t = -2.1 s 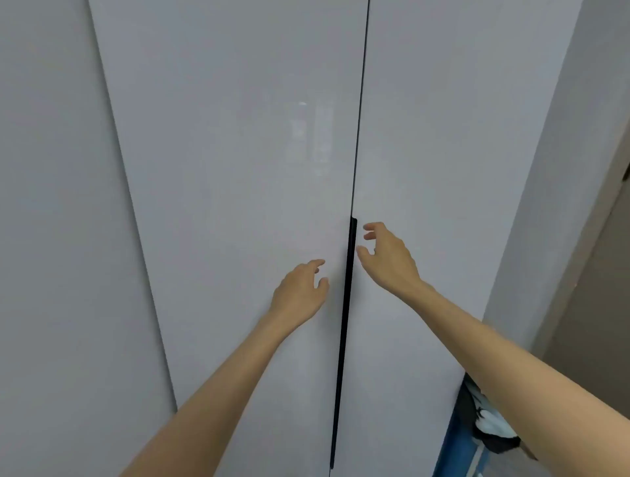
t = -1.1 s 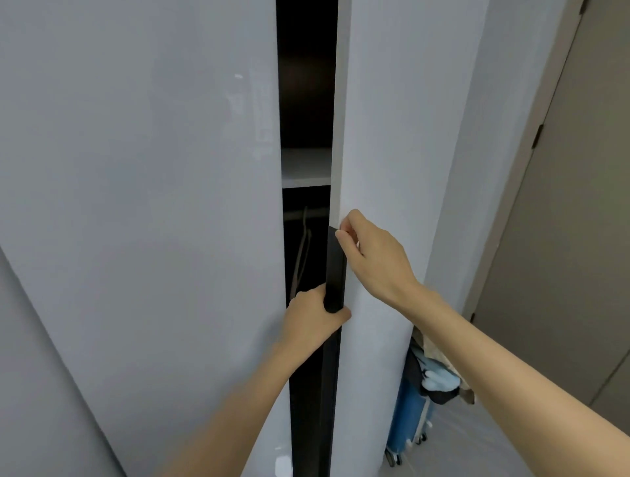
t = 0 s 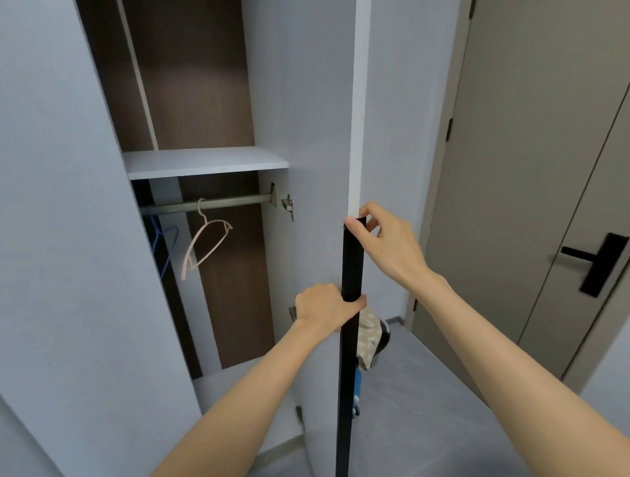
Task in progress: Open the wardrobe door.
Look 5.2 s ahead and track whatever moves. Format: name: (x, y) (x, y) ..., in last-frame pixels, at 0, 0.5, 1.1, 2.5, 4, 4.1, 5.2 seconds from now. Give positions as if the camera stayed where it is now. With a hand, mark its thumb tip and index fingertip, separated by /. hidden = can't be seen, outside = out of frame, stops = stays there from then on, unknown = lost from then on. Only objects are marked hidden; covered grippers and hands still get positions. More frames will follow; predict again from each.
plain white wardrobe door: (74, 236) (74, 236) (74, 236) (30, 226) outside outside outside
left hand: (364, 292)/(340, 316) (375, 289)/(345, 311) (175, 282)/(136, 260) (138, 248)/(65, 213) outside outside outside/(99, 454)
right hand: (348, 216)/(358, 225) (378, 225)/(379, 218) (203, 230)/(199, 221) (89, 177)/(104, 171) outside outside outside/(194, 462)

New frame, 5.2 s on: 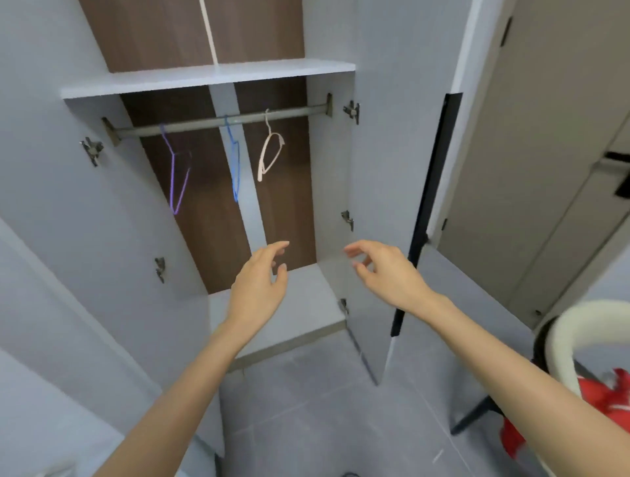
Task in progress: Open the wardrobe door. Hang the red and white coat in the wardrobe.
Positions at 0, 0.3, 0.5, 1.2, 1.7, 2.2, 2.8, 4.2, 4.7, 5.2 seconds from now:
red and white coat: (596, 408) (596, 408) (596, 408) (596, 408) (596, 408) outside outside (493, 451) (327, 417) (378, 359)
left hand: (281, 265)/(288, 241) (392, 307)/(403, 287) (483, 341)/(498, 323) outside outside outside outside (440, 370)/(473, 374) (405, 316)/(412, 325) (379, 330)/(371, 293)
right hand: (355, 260)/(343, 248) (481, 335)/(466, 316) (594, 396)/(575, 370) outside outside outside outside (605, 393)/(596, 386) (386, 397)/(381, 370) (393, 281)/(384, 295)

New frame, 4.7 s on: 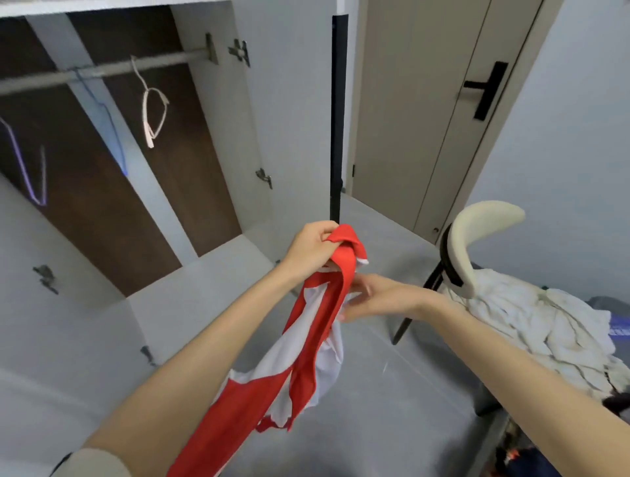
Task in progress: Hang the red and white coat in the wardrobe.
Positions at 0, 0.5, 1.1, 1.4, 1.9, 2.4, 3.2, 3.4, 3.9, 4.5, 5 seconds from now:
red and white coat: (290, 354) (324, 291) (336, 285) (278, 335) (249, 334) (256, 292) (122, 238) (103, 228) (91, 217) (116, 236) (147, 281)
blue hanger: (111, 128) (111, 128) (111, 128) (111, 128) (111, 128) (111, 128) (111, 128) (111, 128) (111, 128) (122, 134) (200, 178)
left hand: (340, 240)/(348, 246) (320, 259)/(305, 229) (268, 205)/(266, 215) (305, 208)/(309, 209) (206, 236)/(179, 234) (153, 221)/(156, 233) (82, 169)/(92, 168) (68, 167)/(76, 164) (47, 165)/(53, 159) (68, 172)/(72, 171) (102, 217)/(108, 209)
right hand: (338, 316)/(329, 297) (323, 210)/(318, 227) (367, 184)/(358, 193) (312, 271)/(304, 244) (292, 227)/(278, 227) (225, 199)/(238, 204) (144, 165)/(138, 165) (108, 129)/(107, 120) (90, 107)/(95, 103) (97, 97)/(109, 110) (186, 144)/(201, 156)

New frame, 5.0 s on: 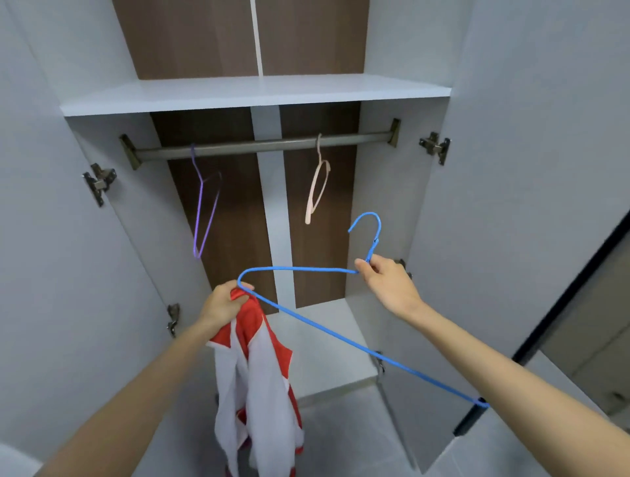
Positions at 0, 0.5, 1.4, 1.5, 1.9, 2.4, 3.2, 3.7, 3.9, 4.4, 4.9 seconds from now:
red and white coat: (256, 384) (308, 440) outside outside outside outside outside outside outside outside outside
blue hanger: (359, 300) (432, 375) (436, 387) (422, 381) (414, 361) (358, 378) (290, 382) (370, 382) (404, 405) outside outside
left hand: (242, 301)/(250, 293) (313, 322)/(324, 308) (380, 370)/(363, 329) (354, 362)/(347, 321) (332, 328)/(331, 288) (261, 355)/(275, 317) (239, 374)/(241, 349) (322, 391)/(324, 384) (359, 413)/(363, 409) (446, 449)/(480, 409) (516, 447)/(514, 451)
right hand: (358, 259)/(372, 279) (435, 330)/(458, 360) (495, 357)/(521, 377) (500, 455)/(515, 476) (326, 436)/(324, 409) (301, 410)/(296, 390) (403, 372)/(399, 372) (438, 414)/(438, 350) (504, 420)/(506, 412) outside outside

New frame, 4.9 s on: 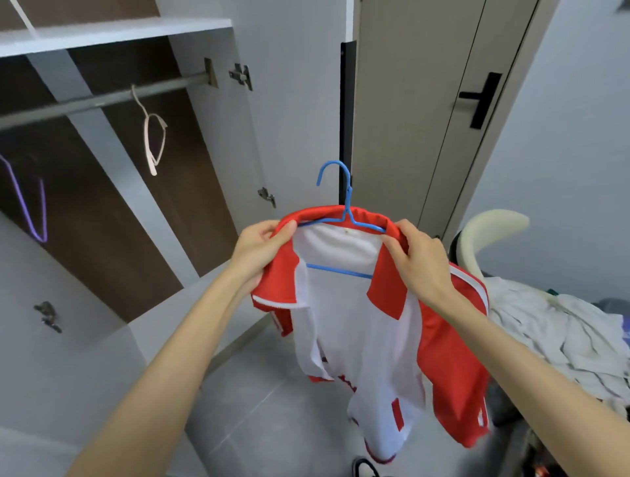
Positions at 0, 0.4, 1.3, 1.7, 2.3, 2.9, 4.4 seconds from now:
red and white coat: (359, 320) (353, 304) (521, 354) (621, 337) (605, 283) (580, 305) (565, 328)
blue hanger: (345, 241) (357, 251) (538, 305) outside outside (601, 293) (568, 308)
left hand: (295, 225)/(297, 228) (297, 233)/(296, 243) (485, 280)/(497, 275) (580, 260)/(591, 259) (602, 228)/(599, 232) (574, 260)/(571, 263) (537, 328)/(532, 326)
right hand: (387, 234)/(393, 239) (396, 249)/(402, 261) (615, 300)/(613, 303) outside outside outside (571, 353)/(576, 352)

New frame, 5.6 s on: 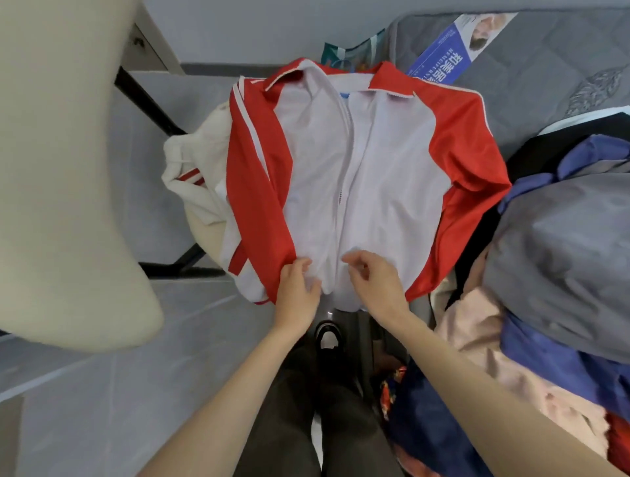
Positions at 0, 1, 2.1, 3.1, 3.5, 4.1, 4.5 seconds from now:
red and white coat: (349, 182) (344, 196) (353, 191) (347, 191) (349, 195) stops
left hand: (315, 280)/(311, 262) (306, 284)/(304, 294) (346, 273)/(325, 225) (307, 280)/(327, 252) (337, 273)/(334, 256) (326, 263)/(331, 269) (328, 268)/(339, 279)
right hand: (355, 268)/(343, 259) (354, 265)/(351, 259) (375, 244)/(369, 241) (356, 265)/(371, 262) (350, 254)/(356, 271) (364, 262)/(352, 279) (352, 279)/(335, 286)

